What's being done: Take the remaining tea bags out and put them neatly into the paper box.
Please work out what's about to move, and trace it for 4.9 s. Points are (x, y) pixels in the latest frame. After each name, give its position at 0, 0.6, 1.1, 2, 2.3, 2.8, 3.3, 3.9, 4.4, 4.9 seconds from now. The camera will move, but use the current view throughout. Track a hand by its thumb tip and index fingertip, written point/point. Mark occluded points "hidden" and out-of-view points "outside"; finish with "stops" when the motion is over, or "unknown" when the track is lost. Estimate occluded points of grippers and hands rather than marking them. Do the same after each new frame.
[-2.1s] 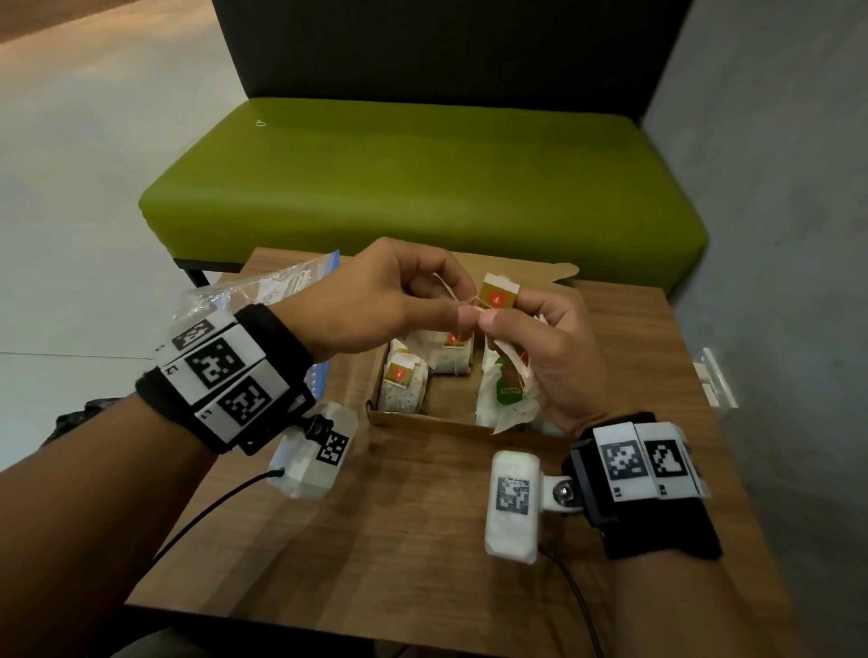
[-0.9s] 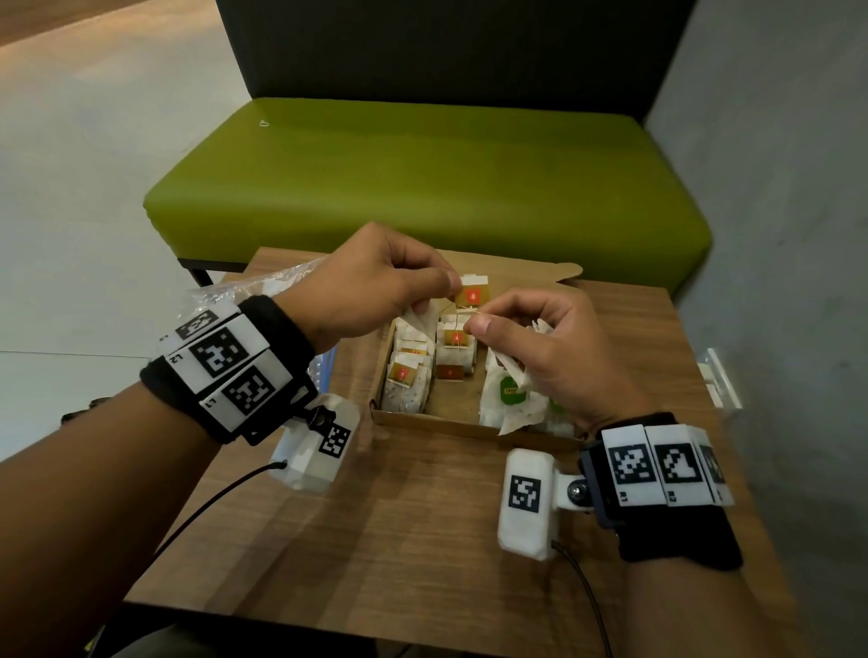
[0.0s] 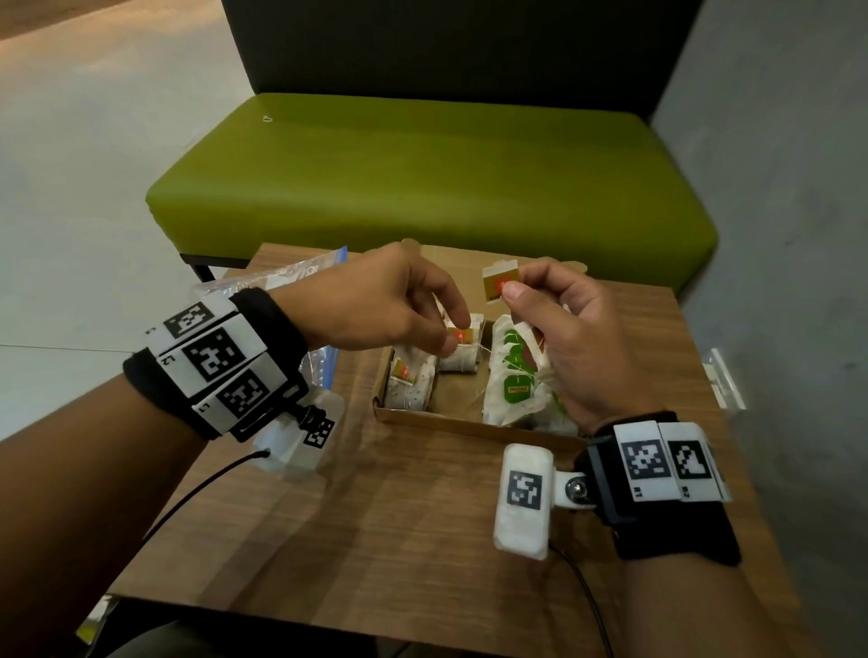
white tea bag with orange tag: (411, 357) (406, 372) (408, 362) (414, 320) (415, 325) (428, 313) (436, 315) (442, 296) (455, 314) (454, 295)
left hand: (457, 342)/(464, 328) (473, 355)/(468, 359) (471, 328)/(471, 347) (478, 299)/(468, 297) (489, 304)/(471, 310) (461, 280)/(446, 302) (471, 273)/(466, 301) (455, 297)/(458, 263) (458, 288)/(470, 303) (469, 292)/(469, 290)
right hand: (503, 288)/(501, 291) (519, 276)/(518, 283) (515, 282)/(508, 282) (473, 316)/(460, 330) (468, 323)/(456, 336) (430, 330)/(463, 313) (472, 302)/(481, 312) (514, 287)/(498, 295) (477, 301)/(471, 311) (476, 293)/(480, 302)

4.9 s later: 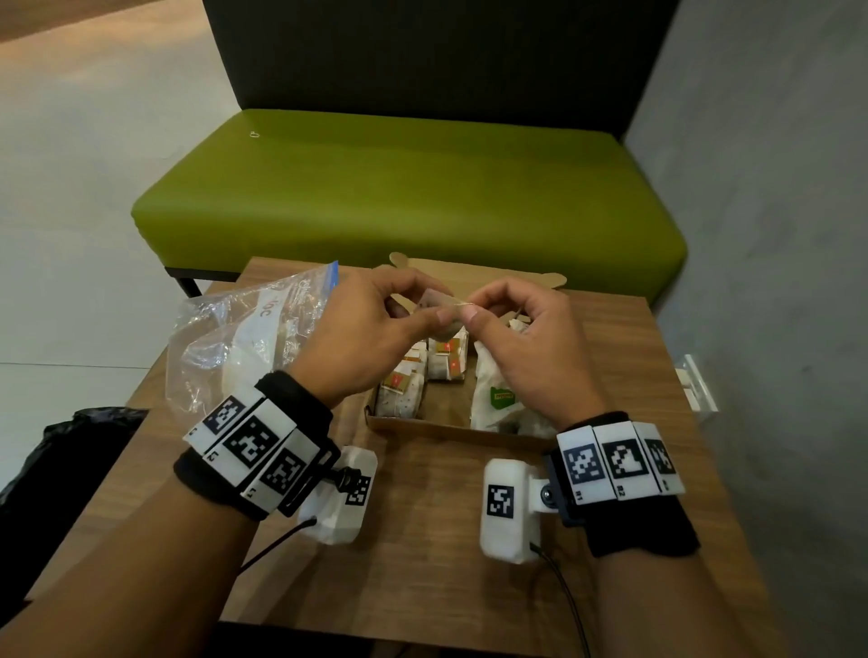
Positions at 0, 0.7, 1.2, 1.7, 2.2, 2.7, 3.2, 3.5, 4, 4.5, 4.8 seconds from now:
white tea bag with orange tag: (442, 307) (441, 299) (418, 285) (446, 324) (457, 313) (454, 346) (455, 362) (451, 362) (448, 371) stops
white tea bag with orange tag: hidden hidden hidden hidden hidden (546, 324) (550, 331) (541, 333) (503, 344) (467, 303) (457, 323)
white tea bag with orange tag: hidden hidden hidden hidden hidden hidden hidden hidden hidden (526, 369) (519, 393)
left hand: (456, 303)/(456, 301) (431, 291)/(432, 303) (417, 272)/(414, 277) (441, 306)/(447, 316) (455, 304)/(460, 318) (451, 338)/(449, 335) (446, 344)/(444, 337) (441, 343)/(436, 332) (513, 327)/(508, 323) (470, 289)/(463, 278) (465, 309)/(456, 299)
right hand: (463, 305)/(466, 313) (457, 310)/(451, 321) (428, 345)/(435, 355) (455, 321)/(461, 306) (470, 298)/(478, 303) (527, 262)/(528, 262) (530, 273)/(531, 273) (528, 280)/(519, 286) (505, 284)/(480, 303) (512, 296)/(490, 306) (473, 325)/(471, 329)

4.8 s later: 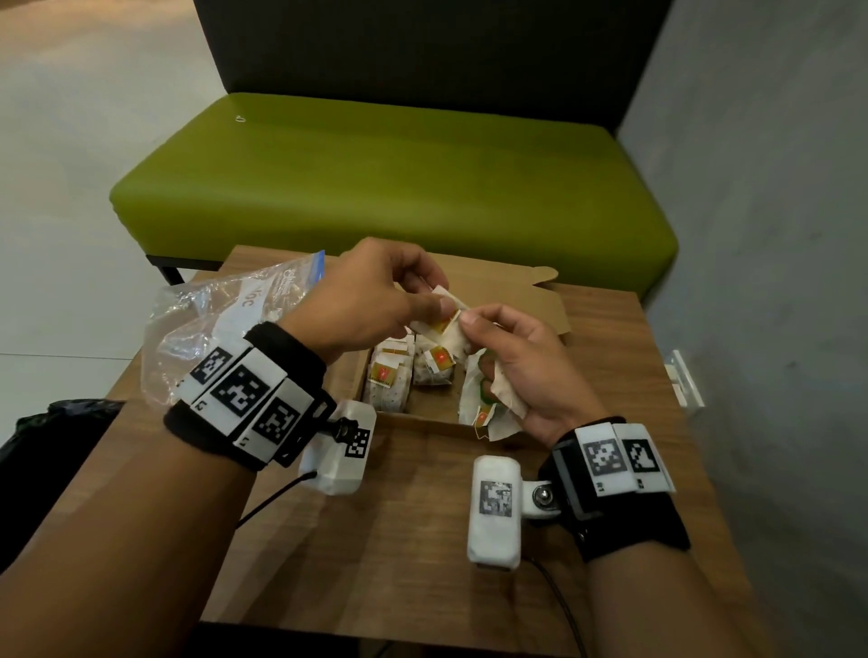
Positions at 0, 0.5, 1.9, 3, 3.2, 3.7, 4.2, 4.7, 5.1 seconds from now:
white tea bag with orange tag: (445, 315) (438, 362) (429, 372) stops
white tea bag with orange tag: (507, 388) (541, 366) (472, 298) (473, 263) (459, 262) (448, 246) (442, 303) (428, 329) (429, 326)
left hand: (454, 301)/(444, 291) (444, 357)/(442, 352) (462, 279)/(457, 285) (465, 281)/(463, 289) (457, 263)/(457, 275) (430, 227)/(438, 263) (445, 279)/(435, 313) (442, 319)/(434, 321) (439, 306)/(428, 316)
right hand: (462, 317)/(460, 322) (542, 288)/(523, 302) (474, 302)/(476, 293) (482, 287)/(467, 279) (476, 286)/(460, 278) (439, 318)/(422, 336) (445, 323)/(443, 335) (451, 316)/(456, 314) (461, 302)/(464, 300)

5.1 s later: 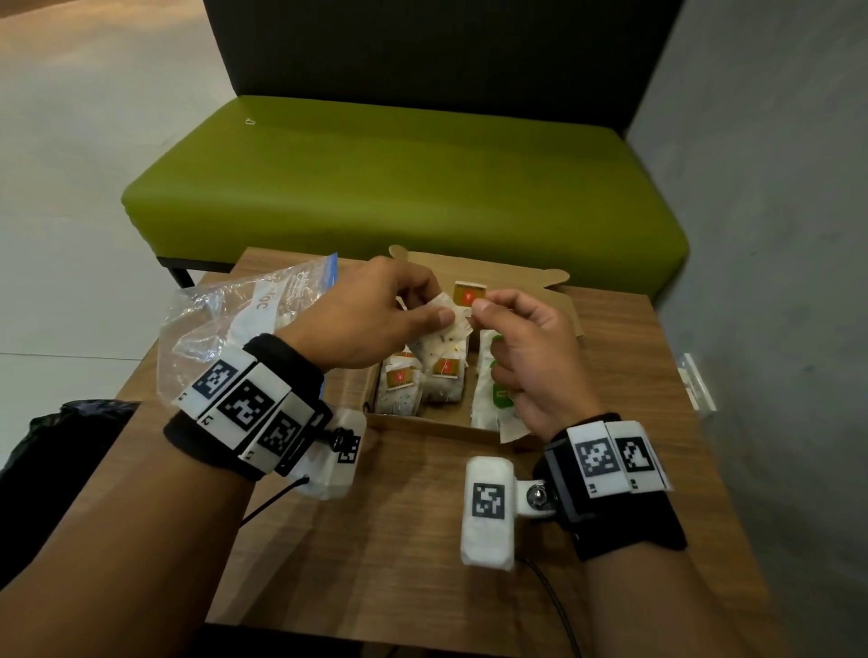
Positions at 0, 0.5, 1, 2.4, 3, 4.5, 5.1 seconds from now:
white tea bag with orange tag: (443, 330) (453, 319) (441, 311) (453, 398) (442, 394) stops
left hand: (454, 309)/(442, 319) (462, 311)/(469, 283) (453, 283)/(451, 291) (460, 383)/(457, 377) (441, 363)/(440, 359) (436, 264)/(428, 289) (427, 246)/(429, 257)
right hand: (476, 305)/(479, 304) (479, 308)/(480, 299) (481, 284)/(488, 298) (505, 318)/(503, 321) (510, 315)/(505, 318) (436, 340)/(431, 342) (434, 310)/(420, 337)

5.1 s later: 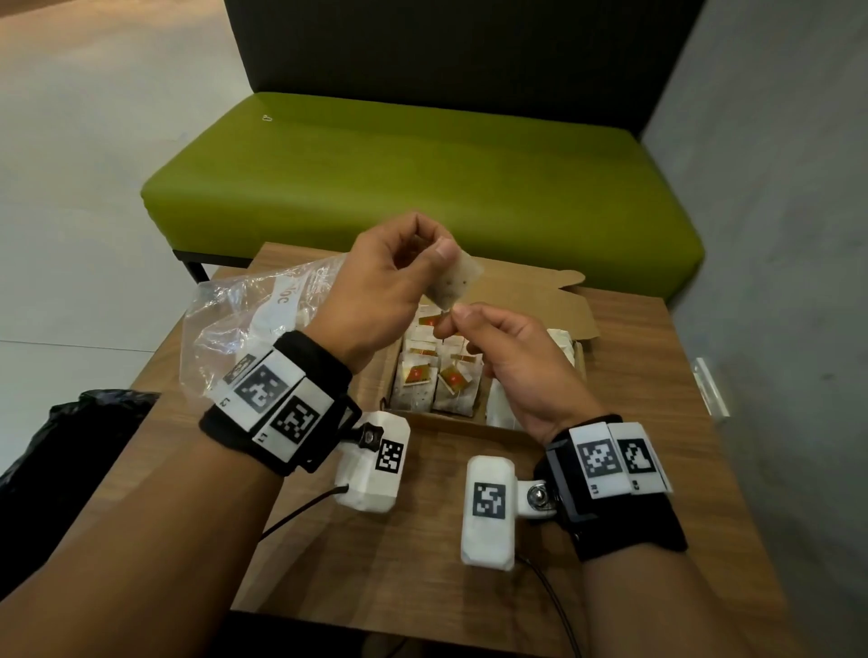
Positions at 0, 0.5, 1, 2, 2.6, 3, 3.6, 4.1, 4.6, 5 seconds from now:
clear zip bag with blue seal: (252, 315) (252, 315) (252, 315) (252, 315) (252, 315) (252, 315) (252, 315) (252, 315) (248, 343) (247, 361)
white tea bag with orange tag: (454, 278) (449, 263) (451, 295) (471, 303) (425, 340) (417, 371) (419, 373) hidden hidden hidden
bunch of white tea bags: (245, 378) (245, 378) (245, 378) (245, 378) (245, 378) (245, 378) (245, 378) (254, 377) (262, 376) (261, 393)
left hand: (450, 244)/(452, 254) (435, 229)/(438, 248) (458, 257)/(459, 291) (467, 292)/(482, 304) (425, 319)/(414, 328) (431, 366)/(409, 341) (415, 381)/(409, 340) (337, 256)/(332, 271) (226, 312)/(209, 309) (203, 325)/(210, 339)
right hand: (455, 307)/(441, 333) (438, 315)/(427, 351) (472, 292)/(461, 308) (479, 291)/(490, 292) (452, 367)/(457, 354) (450, 407)/(456, 371) (451, 391)/(449, 354) (393, 315)/(386, 320) (326, 339)/(305, 338) (309, 352)/(289, 344)

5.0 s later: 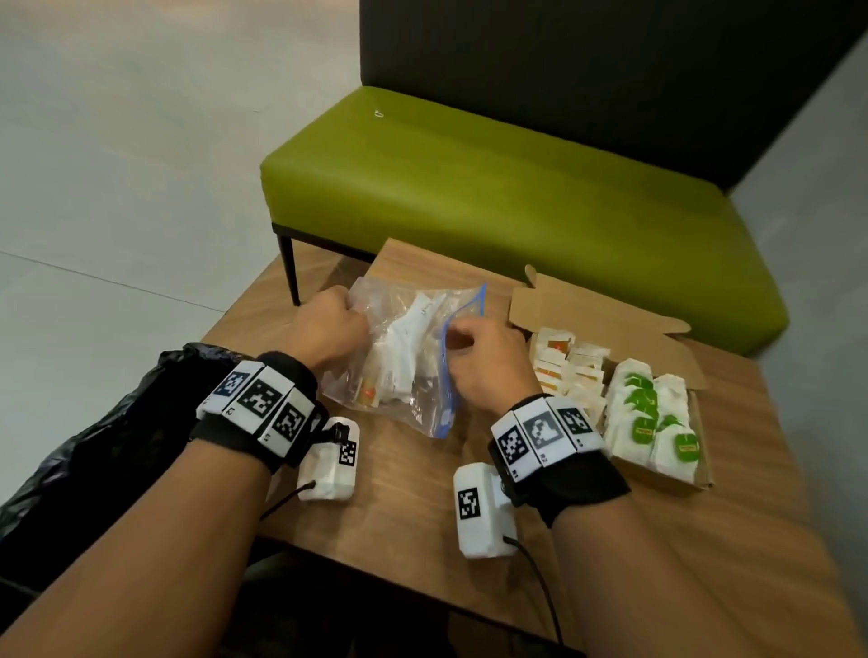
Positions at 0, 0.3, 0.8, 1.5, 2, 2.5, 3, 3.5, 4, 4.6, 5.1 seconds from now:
clear zip bag with blue seal: (404, 353) (406, 363) (406, 355) (416, 351) (400, 343) (404, 337) (454, 334) stops
bunch of white tea bags: (380, 380) (377, 386) (392, 373) (436, 355) (473, 340) (538, 307) (597, 323) (705, 390) (720, 405) (718, 417) (723, 420)
white tea bag with orange tag: hidden hidden hidden hidden hidden (506, 255) (558, 262) (656, 327) (642, 323) (609, 374) (590, 396)
left hand: (363, 311)/(362, 324) (380, 319)/(376, 315) (375, 345)/(363, 327) (379, 317)/(384, 344) (345, 331)/(349, 330) (348, 329)/(347, 338) (420, 261)/(369, 252) (668, 342)/(644, 299) (644, 309)/(638, 340) (609, 358)/(606, 369) (585, 401)/(582, 402)
right hand: (451, 353)/(433, 343) (426, 400)/(428, 374) (439, 380)/(432, 381) (406, 378)/(399, 371) (436, 336)/(438, 329) (515, 272)/(524, 266) (572, 283)/(576, 276) (680, 344)/(678, 343) (693, 358)/(672, 335) (689, 362)/(702, 378) (690, 363)/(704, 377)

